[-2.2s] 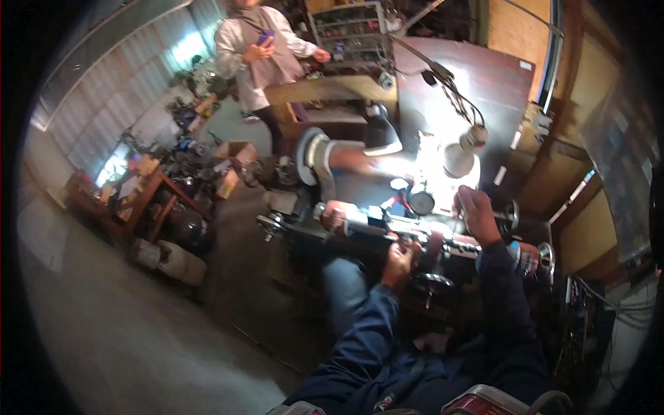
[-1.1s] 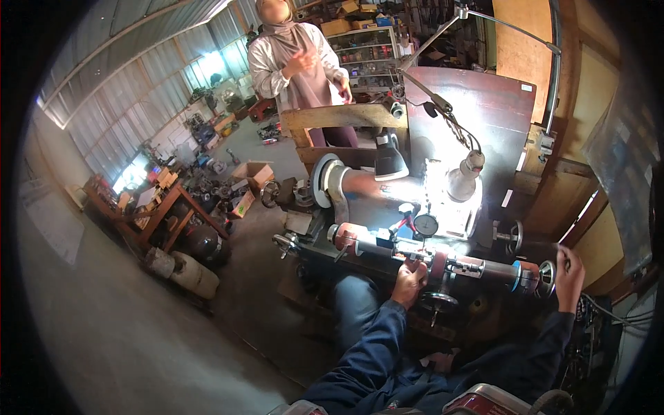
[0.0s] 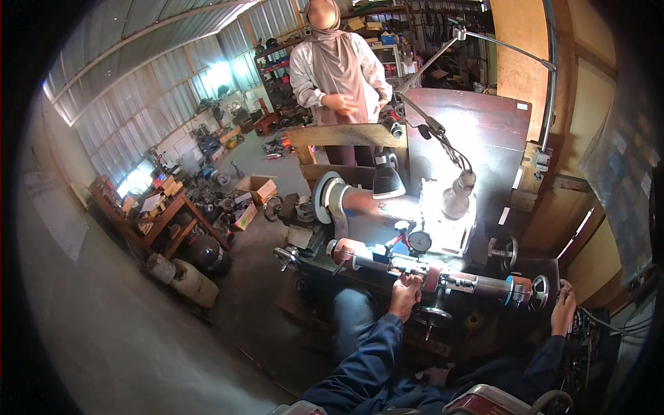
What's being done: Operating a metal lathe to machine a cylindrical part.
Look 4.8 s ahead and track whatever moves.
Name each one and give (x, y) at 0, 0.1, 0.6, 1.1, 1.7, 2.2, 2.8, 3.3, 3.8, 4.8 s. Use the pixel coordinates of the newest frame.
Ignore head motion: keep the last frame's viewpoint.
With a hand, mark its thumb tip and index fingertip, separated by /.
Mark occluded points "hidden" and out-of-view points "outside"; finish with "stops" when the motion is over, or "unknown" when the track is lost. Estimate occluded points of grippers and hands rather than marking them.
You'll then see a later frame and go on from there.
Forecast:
thin metal hex key: (558, 273) (557, 270) (558, 283) (558, 297) (559, 271) (559, 288) (559, 274) hidden hidden (558, 266)
left hand: (419, 276)/(416, 279) (420, 276)/(417, 279) (422, 274)/(417, 279) (414, 273)/(411, 278) (406, 275)/(406, 276) (404, 278)/(407, 281) (394, 278)/(406, 283) (399, 277)/(406, 282) (400, 276)/(406, 281) (408, 277)/(408, 279)
right hand: (565, 287)/(561, 283) (559, 288)/(556, 283) (548, 304)/(548, 295) (543, 315)/(549, 307) (555, 283)/(554, 283) (541, 299)/(538, 298) (555, 287)/(554, 288) (546, 279)/(543, 282) (540, 302)/(536, 302) (553, 279)/(551, 279)

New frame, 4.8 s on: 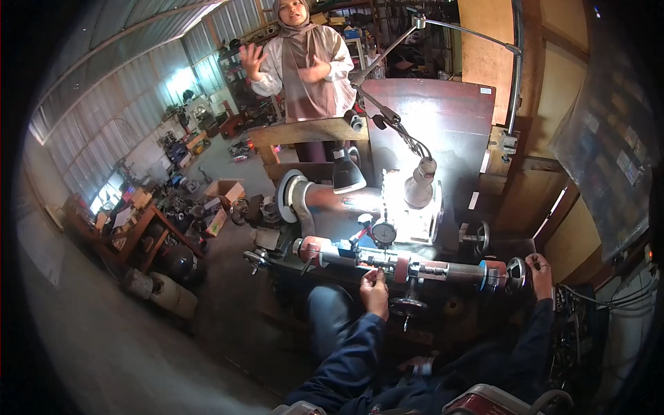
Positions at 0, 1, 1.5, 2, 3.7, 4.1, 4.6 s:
thin metal hex key: (533, 247) (533, 253) (535, 263) (533, 255) (534, 275) hidden hidden
right hand: (529, 260)/(527, 260) (533, 268)/(531, 268) (520, 277)/(516, 277) (533, 271)/(530, 271) (529, 289)/(526, 286) (528, 258)/(525, 262) (518, 277)/(516, 278)

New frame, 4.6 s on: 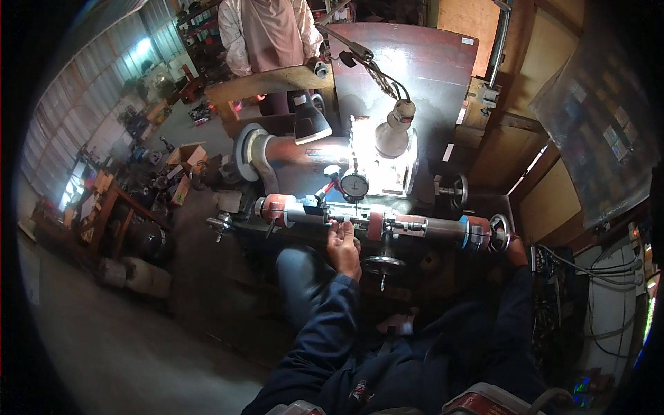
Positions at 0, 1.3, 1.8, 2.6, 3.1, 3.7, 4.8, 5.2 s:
thin metal hex key: hidden (394, 211) (394, 212) (392, 207) (388, 195) (391, 196) (496, 192) (531, 211)
left hand: (346, 222)/(340, 218) (364, 225)/(357, 212) (364, 225)/(356, 213) (365, 223)/(359, 212) (365, 223)/(358, 213) (360, 219)/(359, 218) (357, 221)/(362, 216) (353, 224)/(356, 231)
right hand: (499, 235)/(497, 235) (401, 210)/(398, 205) (403, 212)/(398, 204) (404, 209)/(400, 205) (400, 207)/(400, 207) (396, 204)/(403, 207) (507, 203)/(505, 198) (533, 228)/(531, 225)

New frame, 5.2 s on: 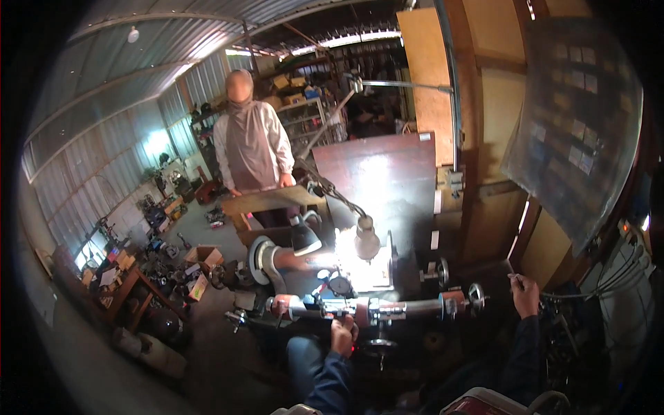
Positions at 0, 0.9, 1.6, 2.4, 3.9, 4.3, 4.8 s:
thin metal hex key: (510, 268) (500, 292) (466, 286) (416, 275) (381, 300) (382, 300) (383, 294)
left hand: (350, 314)/(353, 319) (347, 313)/(345, 315) (350, 311)/(348, 313) (354, 309)/(353, 311) stops
right hand: (515, 281)/(513, 280) (507, 298)/(505, 296) (495, 286)/(492, 286) (425, 277)/(421, 271) (385, 299)/(385, 298) stops

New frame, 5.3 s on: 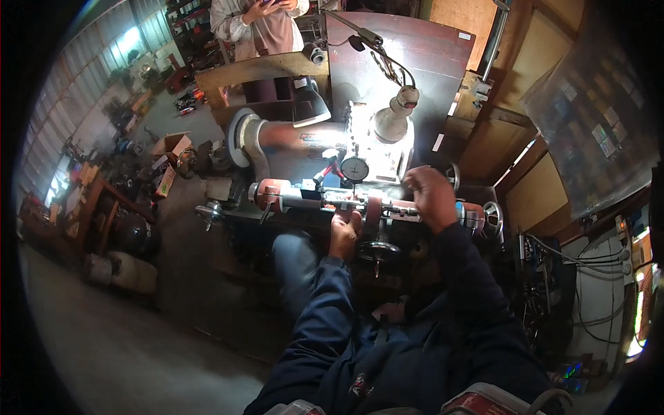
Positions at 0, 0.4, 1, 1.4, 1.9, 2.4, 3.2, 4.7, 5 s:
thin metal hex key: (396, 184) (495, 193) (506, 217) hidden hidden hidden hidden (391, 198) (391, 196)
left hand: (359, 210)/(358, 197) (357, 206)/(354, 209) (345, 214)/(342, 213) (341, 215)/(340, 215) (324, 215)/(332, 217) (324, 214)/(331, 217) (345, 210)/(344, 212) (358, 213)/(354, 211) (357, 212)/(354, 209)
right hand: (413, 183)/(417, 180) (499, 199)/(498, 199) (507, 226)/(504, 224) (509, 207)/(505, 208) (496, 211)/(490, 211) (497, 239)/(493, 235) (507, 204)/(504, 207) (397, 197)/(397, 193) (397, 199)/(396, 194)

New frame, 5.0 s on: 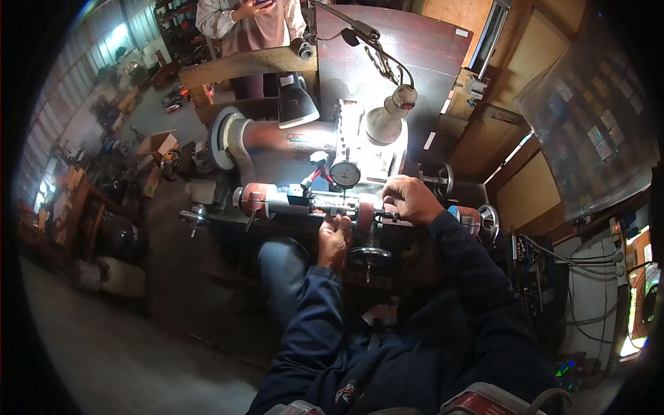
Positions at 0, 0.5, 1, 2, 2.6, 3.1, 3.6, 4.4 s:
thin metal hex key: (383, 200) (383, 196) (381, 190) (379, 181) (494, 199) (500, 230) hidden hidden
left hand: (348, 216)/(344, 212) (344, 215)/(343, 201) (344, 214)/(345, 206) (344, 214)/(345, 202) (341, 209)/(344, 217) (332, 214)/(338, 220) (332, 219)/(332, 218) (329, 220)/(332, 219)
right hand: (389, 203)/(388, 198) (386, 202)/(388, 201) (384, 200)/(387, 201) (391, 198)/(392, 198) (506, 211)/(507, 207) (495, 242)/(493, 240) (505, 217)/(502, 216) (487, 229)/(482, 228)

